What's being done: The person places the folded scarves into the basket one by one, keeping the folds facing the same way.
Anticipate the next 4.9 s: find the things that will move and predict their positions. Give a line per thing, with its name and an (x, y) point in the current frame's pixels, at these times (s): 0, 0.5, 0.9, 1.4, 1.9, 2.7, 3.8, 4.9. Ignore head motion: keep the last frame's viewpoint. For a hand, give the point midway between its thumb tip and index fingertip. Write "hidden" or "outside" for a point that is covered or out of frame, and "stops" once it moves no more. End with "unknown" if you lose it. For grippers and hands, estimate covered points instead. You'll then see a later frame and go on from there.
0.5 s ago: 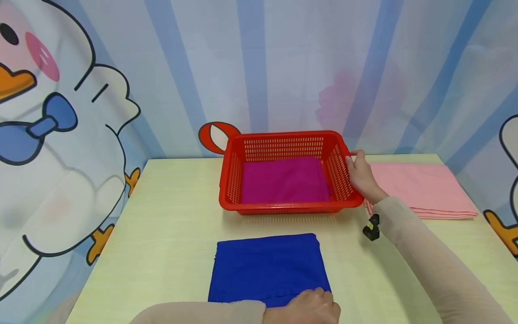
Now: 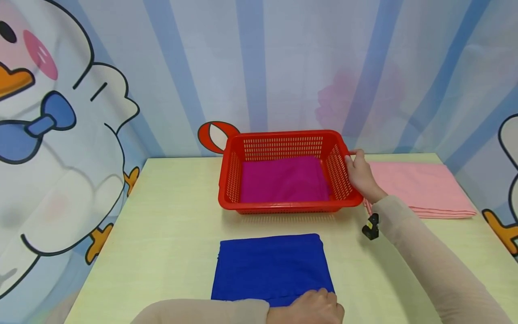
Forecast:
folded blue scarf: (273, 273) (277, 273) (280, 273) (283, 274) (285, 274) stops
left hand: (330, 315) (333, 315) (339, 320) (340, 319) (342, 319) outside (308, 255) (258, 233)
right hand: (340, 154) (340, 154) (341, 154) (341, 154) (341, 154) (341, 154) (349, 164) (352, 196)

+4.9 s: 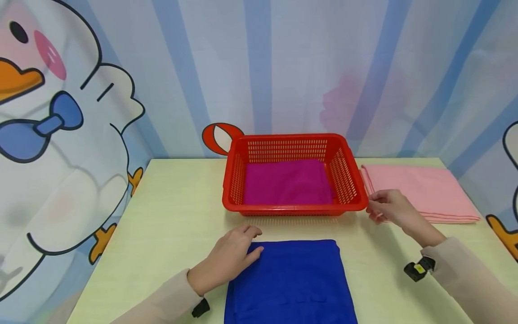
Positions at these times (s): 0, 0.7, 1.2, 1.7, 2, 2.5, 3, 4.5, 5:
left hand: (262, 236) (236, 239) (237, 252) (238, 262) stops
right hand: (356, 199) (348, 227) (340, 244) (334, 255) (334, 258) stops

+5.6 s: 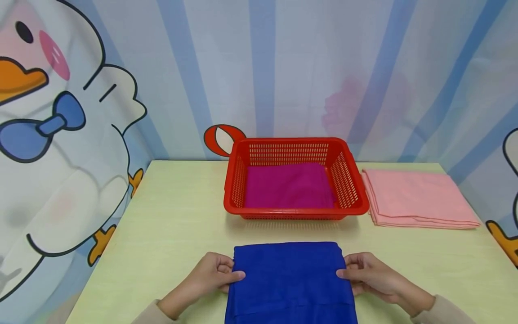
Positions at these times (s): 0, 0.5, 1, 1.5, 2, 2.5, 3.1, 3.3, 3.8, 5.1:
folded blue scarf: (290, 283) (289, 281) (288, 280) (289, 278) (290, 276) (291, 272) (291, 264) (292, 258) (292, 247) (294, 223)
left hand: (243, 265) (242, 263) (241, 261) (243, 256) (242, 251) (240, 247) (241, 236) (241, 230) (239, 221) (240, 198)
right hand: (331, 264) (331, 262) (332, 261) (333, 259) (334, 255) (335, 250) (336, 239) (338, 233) (344, 224) (342, 202)

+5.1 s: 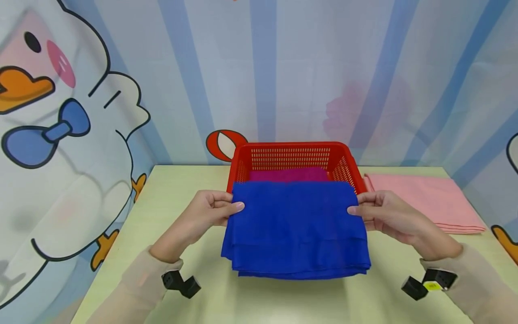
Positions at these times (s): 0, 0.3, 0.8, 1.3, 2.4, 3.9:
folded blue scarf: (295, 228) (296, 223) (296, 212) (295, 199) (294, 181) (290, 175)
left hand: (242, 203) (243, 197) (244, 187) (246, 176) (245, 158) (248, 156)
right hand: (344, 206) (344, 200) (342, 191) (340, 180) (337, 164) (328, 158)

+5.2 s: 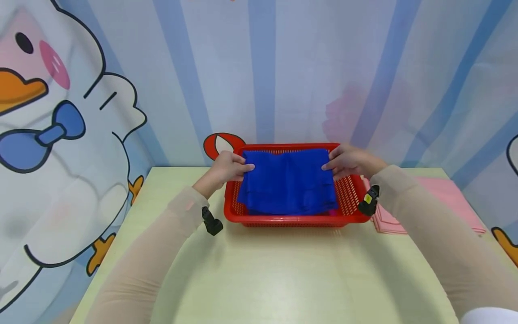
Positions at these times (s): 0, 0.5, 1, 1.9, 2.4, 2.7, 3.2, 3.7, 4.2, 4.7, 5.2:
left hand: (251, 164) (253, 170) (255, 170) (256, 173) (257, 175) (257, 177) (255, 172) (253, 166) (244, 163) (236, 159) (232, 160)
right hand: (323, 164) (323, 166) (322, 167) (320, 169) (318, 170) (319, 171) (318, 177) (318, 170) (326, 165) (339, 161) (355, 163)

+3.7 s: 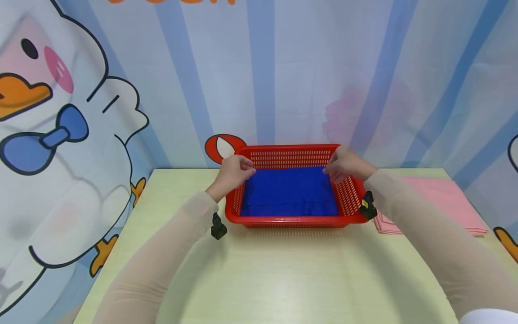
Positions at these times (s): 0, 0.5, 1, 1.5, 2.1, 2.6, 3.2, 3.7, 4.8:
left hand: (254, 167) (244, 164) (237, 161) (233, 162) (234, 168) stops
right hand: (318, 171) (326, 166) (339, 162) (356, 164) (365, 187) (371, 205) (370, 218) stops

